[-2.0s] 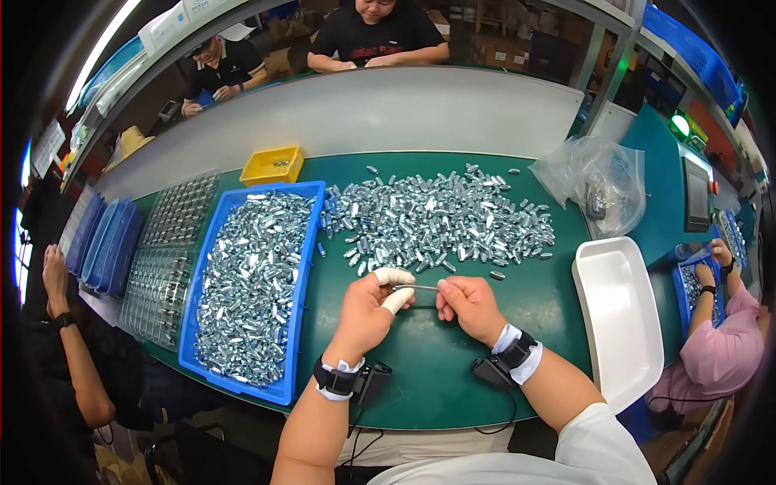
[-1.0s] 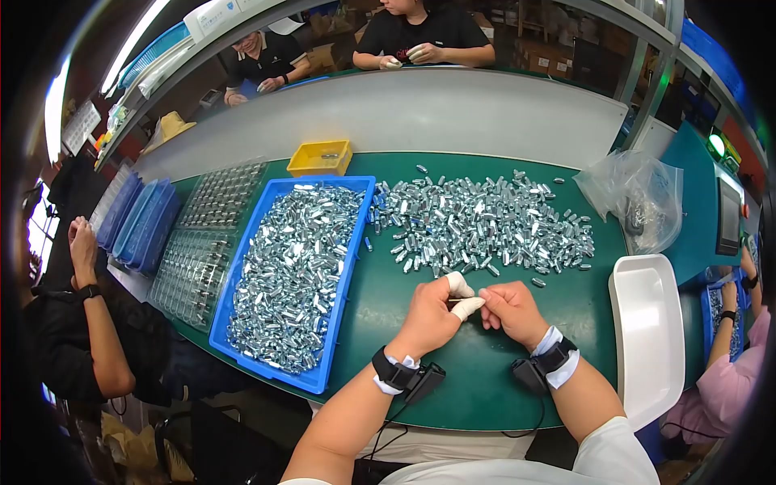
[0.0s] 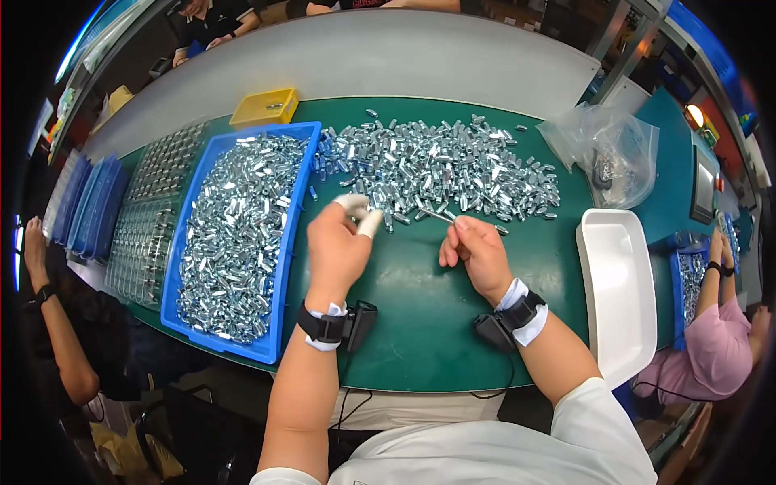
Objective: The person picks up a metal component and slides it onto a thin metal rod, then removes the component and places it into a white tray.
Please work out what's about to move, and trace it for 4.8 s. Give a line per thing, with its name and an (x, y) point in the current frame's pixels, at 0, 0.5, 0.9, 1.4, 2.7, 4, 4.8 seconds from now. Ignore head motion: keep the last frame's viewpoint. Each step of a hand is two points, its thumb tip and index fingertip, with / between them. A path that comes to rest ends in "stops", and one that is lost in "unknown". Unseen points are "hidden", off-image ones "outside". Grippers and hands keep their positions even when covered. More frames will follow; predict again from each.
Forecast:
thin metal rod: (440, 217) (431, 232) (421, 246) (428, 243) (443, 217) (420, 236) (430, 244)
small silver metal component: hidden (400, 227) (404, 243) (421, 242) hidden hidden hidden
small silver metal component: hidden hidden hidden hidden hidden (390, 231) (415, 243)
left hand: (363, 207)/(355, 197) (396, 232)/(400, 218) (411, 244)/(413, 243) (428, 243)/(422, 244) (391, 231)/(384, 224) (398, 236)/(396, 228) (425, 245)/(419, 248)
right hand: (461, 219)/(457, 244) (454, 230)/(452, 258) (434, 244)/(438, 270) (444, 239)/(443, 268) (464, 220)/(454, 243) (440, 237)/(436, 262) (440, 237)/(441, 269)

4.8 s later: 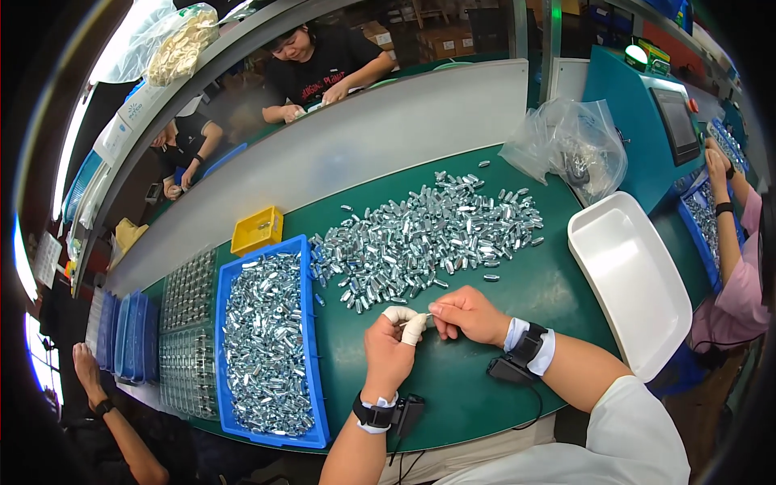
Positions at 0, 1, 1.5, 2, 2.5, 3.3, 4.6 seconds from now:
thin metal rod: (427, 315) (424, 298) (422, 300) (421, 308) (427, 316) (427, 285) (412, 311)
small silver metal component: hidden hidden hidden (395, 315) (415, 322) hidden hidden
left hand: (422, 317)/(419, 321) (314, 303)/(302, 295) (368, 297)/(361, 277) (399, 312)/(394, 304) (429, 318)/(422, 325) (327, 299)/(323, 292) (386, 315)/(391, 307)
right hand: (433, 307)/(445, 332) (441, 289)/(447, 314) (441, 292)/(444, 318) (439, 298)/(442, 323) (434, 309)/(446, 333) (444, 280)/(441, 304) (430, 308)/(437, 329)

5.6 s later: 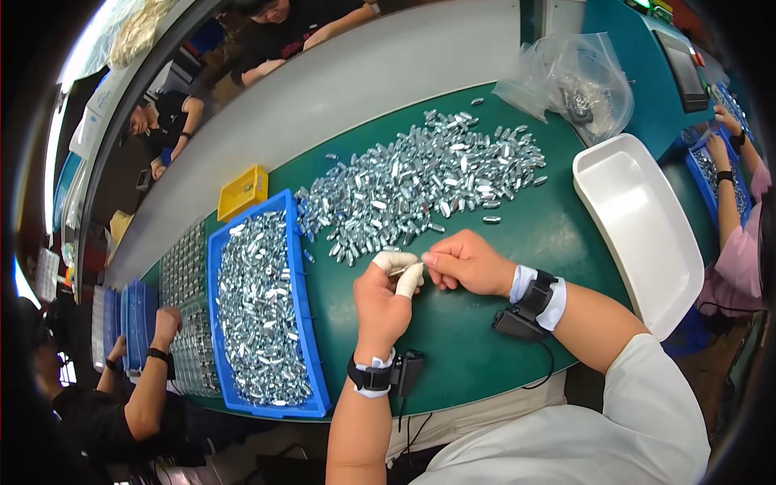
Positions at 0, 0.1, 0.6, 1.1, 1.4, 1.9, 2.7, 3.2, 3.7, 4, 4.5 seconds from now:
thin metal rod: (420, 263) (417, 264) (417, 243) (413, 247) (410, 254) (413, 262) (410, 266) (420, 246) (411, 246) (412, 250) (413, 260)
small silver metal component: hidden hidden hidden hidden (383, 259) (386, 271) (400, 271) hidden hidden hidden hidden
left hand: (414, 263)/(411, 262) (407, 263)/(408, 265) (354, 250)/(341, 238) (354, 240)/(352, 241) (381, 259)/(386, 257) (390, 268)/(393, 258) (412, 264)/(411, 267) (341, 252)/(327, 242) (372, 237)/(357, 225) (387, 261)/(386, 251) (385, 266)/(387, 257)
right hand: (426, 259)/(442, 284) (426, 259)/(440, 284) (433, 237)/(440, 266) (432, 241)/(438, 267) (429, 246)/(437, 272) (427, 254)/(438, 277) (429, 255)/(442, 280) (436, 237)/(441, 264) (431, 236)/(435, 266) (430, 244)/(438, 271) (430, 253)/(440, 277)

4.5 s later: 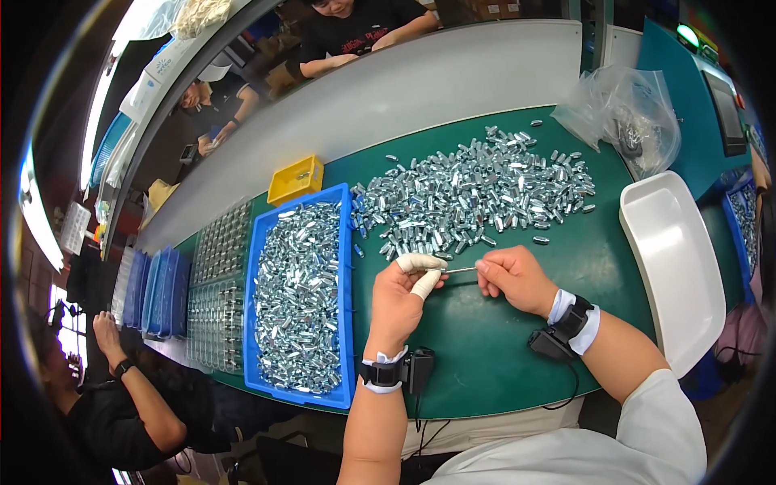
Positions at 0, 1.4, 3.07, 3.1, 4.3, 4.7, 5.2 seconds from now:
thin metal rod: (462, 269) (474, 274) (465, 267) (465, 264) (470, 271) (474, 245) (474, 241)
small silver metal component: (433, 272) (470, 279) hidden hidden hidden hidden hidden
small silver metal component: hidden hidden (440, 266) (439, 264) (459, 273) hidden hidden
left hand: (435, 271)/(438, 263) (470, 275)/(465, 274) (441, 269)/(448, 259) (440, 269)/(447, 258) (473, 268)/(470, 271) (345, 255)/(340, 250) (436, 229)/(427, 216)
right hand: (479, 265)/(485, 289) (481, 265)/(490, 293) (484, 260)/(489, 286) (484, 260)/(490, 286) (484, 261)/(492, 289) (491, 244)/(490, 272) (491, 239)/(489, 267)

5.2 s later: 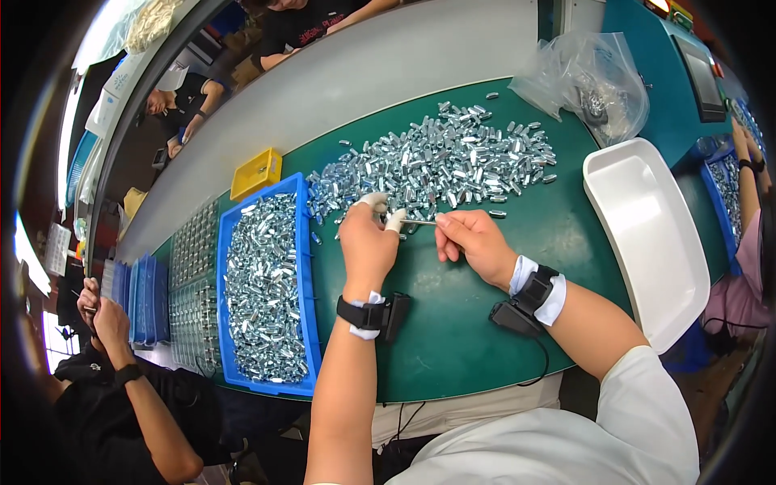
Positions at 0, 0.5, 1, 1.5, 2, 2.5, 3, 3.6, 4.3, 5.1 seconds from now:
thin metal rod: (422, 222) (427, 238) (418, 245) (413, 258) (423, 251) (417, 237) (416, 240) (411, 247) (420, 253) (421, 235)
small silver metal component: hidden (394, 237) (388, 244) (408, 260) (410, 254) hidden hidden hidden hidden hidden
small silver metal component: hidden hidden hidden hidden hidden hidden (354, 242) (391, 251) (415, 256) hidden
left hand: (386, 213)/(377, 201) (393, 239)/(388, 224) (392, 245)/(387, 233) (427, 254)/(422, 263) (413, 249)/(411, 247) (339, 240)/(328, 229) (356, 251)/(346, 243) (394, 254)/(398, 243) (427, 253)/(423, 254) (336, 247)/(324, 242)
right hand: (439, 219)/(440, 248) (441, 230)/(446, 257) (435, 238)/(440, 262) (432, 247)/(443, 272) (430, 243)/(441, 271) (436, 230)/(440, 259) (434, 233)/(439, 262) (427, 242)/(436, 267) (431, 246)/(444, 273) (439, 227)/(443, 255)

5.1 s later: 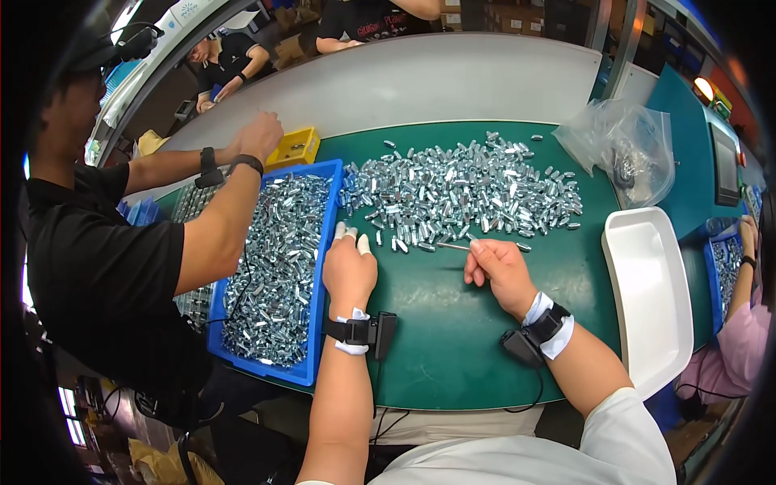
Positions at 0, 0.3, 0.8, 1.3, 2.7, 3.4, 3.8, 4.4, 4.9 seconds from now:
thin metal rod: (456, 246) (453, 248) (452, 245) (451, 263) (460, 243) (456, 245) (459, 245) (455, 248) (462, 253)
small silver metal component: hidden (374, 236) (406, 230) (439, 264) hidden hidden hidden hidden hidden
small silver metal component: hidden hidden hidden hidden hidden (396, 237) (413, 243) (428, 241) (435, 250)
left hand: (363, 238)/(351, 230) (377, 243)/(366, 241) (405, 237)/(403, 229) (445, 263)/(445, 267) (352, 227)/(351, 222) (405, 237)/(395, 235) (413, 241)/(408, 243) (425, 244)/(424, 231) (431, 243)/(429, 233)
right hand: (475, 243)/(471, 270) (474, 244)/(468, 271) (471, 243)/(467, 271) (461, 257)/(462, 284) (476, 241)/(475, 270) stops

